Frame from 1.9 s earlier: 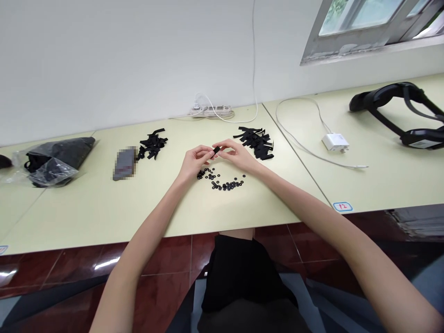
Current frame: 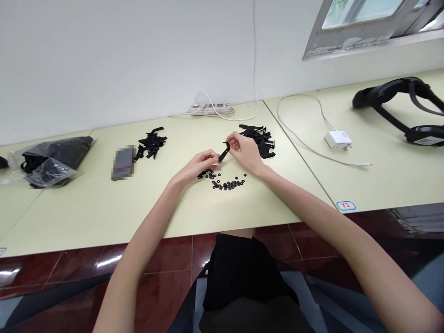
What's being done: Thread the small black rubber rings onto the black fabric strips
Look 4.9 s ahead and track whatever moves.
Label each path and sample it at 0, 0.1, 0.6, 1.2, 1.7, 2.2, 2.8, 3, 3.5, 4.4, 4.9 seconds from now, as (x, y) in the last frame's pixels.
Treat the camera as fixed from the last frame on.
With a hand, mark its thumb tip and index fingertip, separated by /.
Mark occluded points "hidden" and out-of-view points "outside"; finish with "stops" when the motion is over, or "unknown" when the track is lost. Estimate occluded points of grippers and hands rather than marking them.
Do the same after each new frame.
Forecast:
black fabric strip: (224, 154) (223, 152) (225, 153) (217, 150) (207, 142) (211, 141) (219, 145) (220, 145) (218, 145) (217, 144) (207, 146)
left hand: (221, 159)/(216, 164) (220, 159)/(214, 164) (225, 160)/(214, 160) (218, 150)/(211, 146) (210, 147)/(209, 140) (215, 152)/(215, 141) (221, 157)/(222, 144) (221, 157)/(222, 145) (219, 153)/(215, 141) (217, 151)/(214, 153) (207, 144)/(205, 149)
right hand: (229, 148)/(227, 146) (230, 145)/(228, 145) (229, 150)/(227, 149) (222, 154)/(220, 154) (213, 178)/(212, 181) (216, 151)/(218, 150) (217, 151)/(221, 148) (217, 150)/(219, 149) (218, 149)/(218, 148) (214, 152)/(219, 152) (217, 162)/(216, 163)

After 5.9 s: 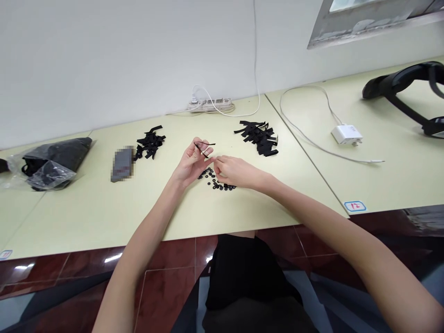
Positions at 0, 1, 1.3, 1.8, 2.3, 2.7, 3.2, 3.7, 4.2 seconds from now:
black fabric strip: (203, 148) (211, 149) (213, 149) (214, 148) (216, 148) (216, 148) (216, 154) (217, 154) (215, 148)
left hand: (201, 149)/(206, 150) (214, 151)/(212, 152) (214, 148)/(213, 150) (217, 146)/(213, 150) (218, 148)/(215, 149) (217, 148)/(214, 151) (217, 152)/(215, 153) (218, 153)/(216, 154) (217, 148)/(214, 151)
right hand: (217, 173)/(216, 176) (211, 146)/(217, 147) (216, 147)/(216, 150) (216, 149)/(218, 148) (215, 148)/(221, 148) (216, 149)/(223, 150) (219, 153)/(222, 151) (220, 154)/(222, 152) (217, 151)/(217, 148)

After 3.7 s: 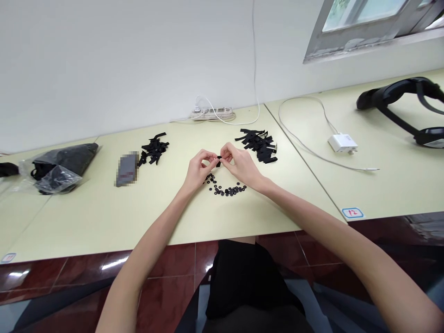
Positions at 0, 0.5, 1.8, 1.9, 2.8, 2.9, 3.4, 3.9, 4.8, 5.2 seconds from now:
left hand: (220, 160)/(218, 161) (219, 155)/(216, 157) (216, 152)/(215, 158) (217, 153)/(216, 158) (217, 156)/(215, 154) (213, 154)/(211, 152) (173, 147)/(167, 139) (182, 148)/(182, 142) (220, 160)/(217, 156) (214, 154)/(211, 150)
right hand: (222, 160)/(223, 159) (219, 158)/(218, 155) (220, 150)/(223, 150) (219, 150)/(222, 151) (220, 153)/(222, 151) (222, 152)/(223, 150) (260, 129)/(257, 130) (253, 140)/(248, 141) (220, 157)/(219, 156) (218, 162)/(221, 161)

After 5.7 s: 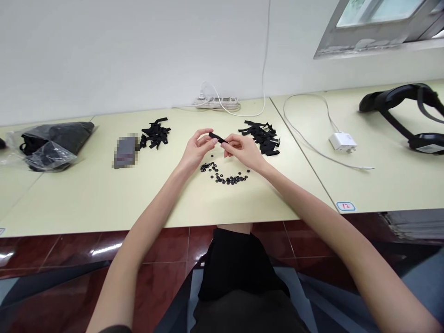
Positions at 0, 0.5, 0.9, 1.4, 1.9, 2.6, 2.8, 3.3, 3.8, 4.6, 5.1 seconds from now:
black fabric strip: (218, 138) (212, 140) (208, 136) (213, 140) (218, 138) (225, 143) (226, 143) (224, 139) (219, 139) (221, 141) (223, 143)
left hand: (218, 140)/(213, 133) (211, 135)/(210, 136) (208, 132)/(204, 138) (216, 136)/(213, 135) (221, 145)/(221, 132) (228, 149)/(229, 135) (228, 148)/(229, 135) (225, 144)/(220, 145) (218, 145)/(215, 145) (225, 145)/(219, 147) (225, 145)/(219, 148)
right hand: (219, 145)/(224, 150) (224, 155)/(222, 154) (217, 170)/(215, 172) (219, 154)/(221, 153) (223, 141)/(227, 138) (222, 143)/(228, 141) (223, 142)/(226, 140) (220, 144)/(226, 144) (226, 173)/(224, 174) (225, 143)/(228, 142) (221, 145)/(225, 144)

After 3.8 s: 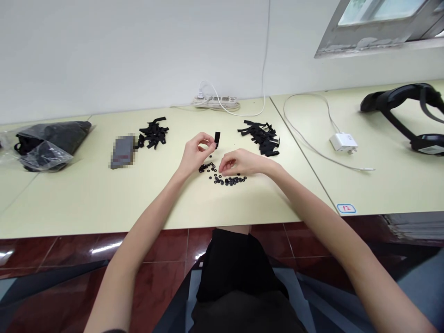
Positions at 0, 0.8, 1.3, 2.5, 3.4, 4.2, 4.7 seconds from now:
black fabric strip: (216, 140) (219, 141) (221, 144) (222, 144) (216, 138) (180, 129) hidden
left hand: (215, 145)/(212, 145) (222, 145)/(217, 147) (223, 146)/(217, 148) (224, 149)/(220, 150) (215, 133)/(218, 140) (183, 128)/(179, 133) unknown
right hand: (224, 174)/(222, 175) (223, 143)/(226, 143) (219, 146)/(223, 145) (223, 147)/(222, 144) (220, 142)/(222, 143) (258, 129)/(254, 127) (262, 129)/(260, 132)

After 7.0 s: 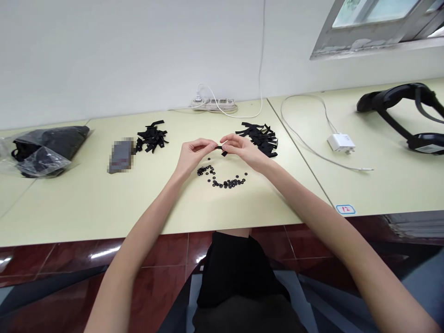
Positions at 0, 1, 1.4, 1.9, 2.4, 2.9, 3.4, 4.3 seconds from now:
black fabric strip: (221, 149) (208, 144) (212, 143) (219, 142) (221, 142) (218, 145) (211, 145) (212, 143)
left hand: (219, 144)/(216, 147) (213, 144)/(213, 139) (215, 147)/(215, 138) (222, 152)/(223, 139) (223, 150)/(222, 135) (219, 147)/(216, 149) (213, 141)/(209, 145) (214, 142)/(210, 145)
right hand: (221, 146)/(220, 144) (215, 166)/(212, 167) (214, 165)/(214, 167) (218, 145)/(222, 147) (218, 145)/(222, 145) (216, 147)/(220, 147) (212, 167)/(211, 171) (217, 156)/(216, 159)

